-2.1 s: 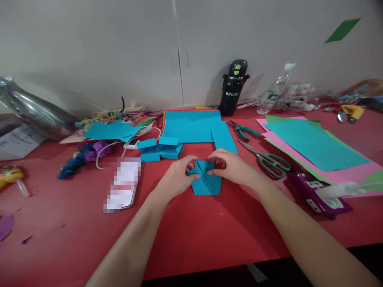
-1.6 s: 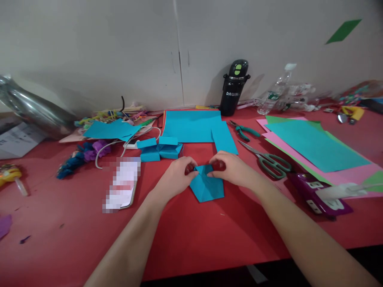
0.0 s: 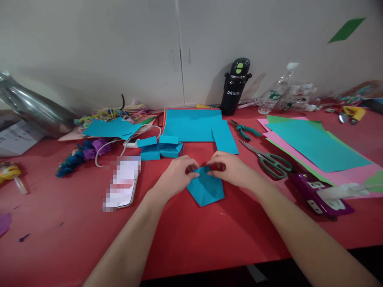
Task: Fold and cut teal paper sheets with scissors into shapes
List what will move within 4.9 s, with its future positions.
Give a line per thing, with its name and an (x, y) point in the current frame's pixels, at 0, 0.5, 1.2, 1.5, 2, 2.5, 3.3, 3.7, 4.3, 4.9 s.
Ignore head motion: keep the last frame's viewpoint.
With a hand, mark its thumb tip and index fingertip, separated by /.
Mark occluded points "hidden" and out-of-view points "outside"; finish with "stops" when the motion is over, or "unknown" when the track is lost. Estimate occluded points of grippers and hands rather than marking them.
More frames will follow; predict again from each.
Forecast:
folded teal origami paper: (206, 187) (204, 185) (204, 185) (207, 183) (206, 182) (207, 182) (207, 182) (210, 183) (211, 177) (208, 171)
left hand: (199, 174)/(199, 171) (194, 171)/(196, 172) (196, 169)/(197, 171) (200, 172)/(202, 164) (197, 170)/(201, 170) (199, 178)/(206, 176) (201, 175)/(197, 166) (206, 179)/(199, 170) (210, 174)/(204, 172) (209, 169)/(207, 157)
right hand: (209, 172)/(206, 168) (209, 173)/(213, 166) (208, 173)/(210, 168) (209, 168)/(211, 168) (210, 169)/(205, 168) (211, 174)/(206, 176) (207, 172)/(213, 169) (207, 174)/(211, 167) (206, 165)/(206, 156) (207, 160)/(210, 164)

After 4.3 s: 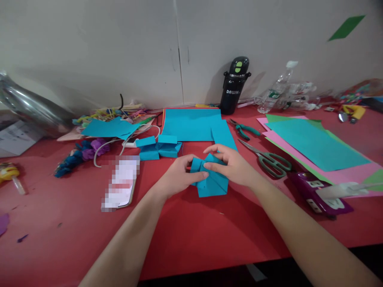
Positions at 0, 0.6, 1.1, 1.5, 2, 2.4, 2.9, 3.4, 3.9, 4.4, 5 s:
folded teal origami paper: (210, 177) (207, 171) (206, 172) (204, 171) (205, 167) (200, 161) (203, 161) (204, 161) (206, 163) (197, 150) (200, 141)
left hand: (209, 173)/(203, 172) (208, 169)/(206, 157) (206, 161)/(206, 161) (205, 160)/(205, 159) (204, 159)/(204, 154) (199, 153)/(199, 153) (201, 158)/(204, 153) (204, 158)/(206, 154) (206, 158)/(207, 160) (188, 145)/(189, 149) (198, 150)/(199, 151)
right hand: (205, 165)/(205, 156) (206, 160)/(209, 164) (208, 159)/(210, 164) (207, 158)/(207, 161) (207, 157)/(209, 158) (201, 160)/(206, 162) (203, 158)/(202, 161) (205, 155)/(204, 157) (207, 155)/(207, 160) (211, 149)/(219, 157) (210, 148)/(215, 157)

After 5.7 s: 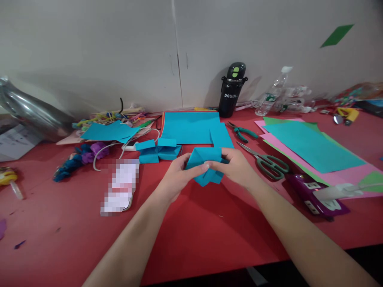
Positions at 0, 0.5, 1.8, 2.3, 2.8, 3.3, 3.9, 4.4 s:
folded teal origami paper: (205, 165) (202, 165) (201, 170) (202, 171) (202, 170) (204, 173) stops
left hand: (209, 167)/(208, 161) (203, 161)/(202, 157) (204, 162)/(205, 163) (201, 168)/(201, 169) (203, 162)/(205, 166) (205, 164)/(209, 163) (206, 165)/(209, 158) (204, 163)/(207, 155)
right hand: (205, 163)/(210, 163) (202, 164)/(212, 145) (204, 160)/(205, 161) (205, 159)/(207, 160) (205, 159)/(208, 158) (205, 160)/(206, 160) (206, 160)/(204, 158) (204, 160)/(205, 154)

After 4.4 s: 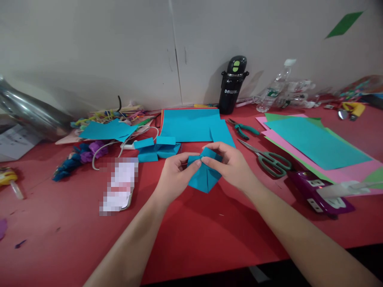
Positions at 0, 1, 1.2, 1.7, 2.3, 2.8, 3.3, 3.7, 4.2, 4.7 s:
folded teal origami paper: (204, 171) (203, 160) (205, 162) (203, 165) (202, 166) (202, 166) (201, 165) (201, 167) stops
left hand: (203, 161)/(206, 153) (196, 155)/(193, 149) (199, 157)/(194, 151) (199, 156)/(193, 163) (201, 157)/(185, 168) (203, 160)/(192, 165) (201, 159)/(192, 163) (200, 157)/(184, 170) (199, 155)/(188, 172) (199, 159)/(180, 171)
right hand: (203, 159)/(204, 151) (209, 149)/(214, 152) (208, 151)/(210, 152) (207, 154)/(207, 155) (206, 155)/(207, 157) (204, 158)/(206, 155) (206, 155)/(212, 162) (205, 156)/(207, 162) (203, 160)/(204, 163) (205, 158)/(211, 167)

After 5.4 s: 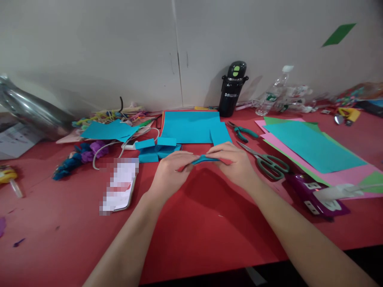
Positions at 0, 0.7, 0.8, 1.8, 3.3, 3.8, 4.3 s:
left hand: (192, 163)/(201, 159) (194, 172)/(200, 175) (194, 169)/(198, 174) (192, 167)/(197, 168) (191, 166)/(195, 169) (191, 166)/(195, 169) (192, 171)/(201, 170)
right hand: (213, 158)/(204, 160) (206, 172)/(201, 174) (205, 169)/(202, 173) (204, 166)/(207, 170) (207, 167)/(207, 169) stops

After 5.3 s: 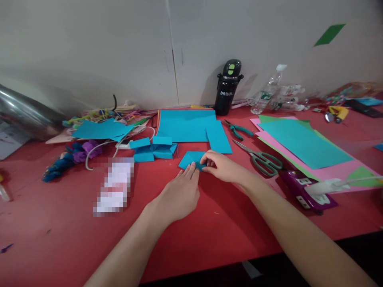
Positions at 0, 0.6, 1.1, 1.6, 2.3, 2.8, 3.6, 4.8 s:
left hand: (196, 187)/(200, 171) (197, 187)/(200, 172) (196, 191)/(199, 172) (194, 197)/(198, 173) (191, 178)/(195, 167) (187, 166)/(191, 165) (189, 161)/(191, 162) (188, 159)/(185, 161)
right hand: (202, 167)/(202, 165) (200, 170)/(199, 165) (200, 168)/(199, 165) (203, 170)/(199, 165) (200, 170)/(197, 170) (201, 167)/(199, 170) (199, 159)/(201, 141) (202, 158)/(203, 152)

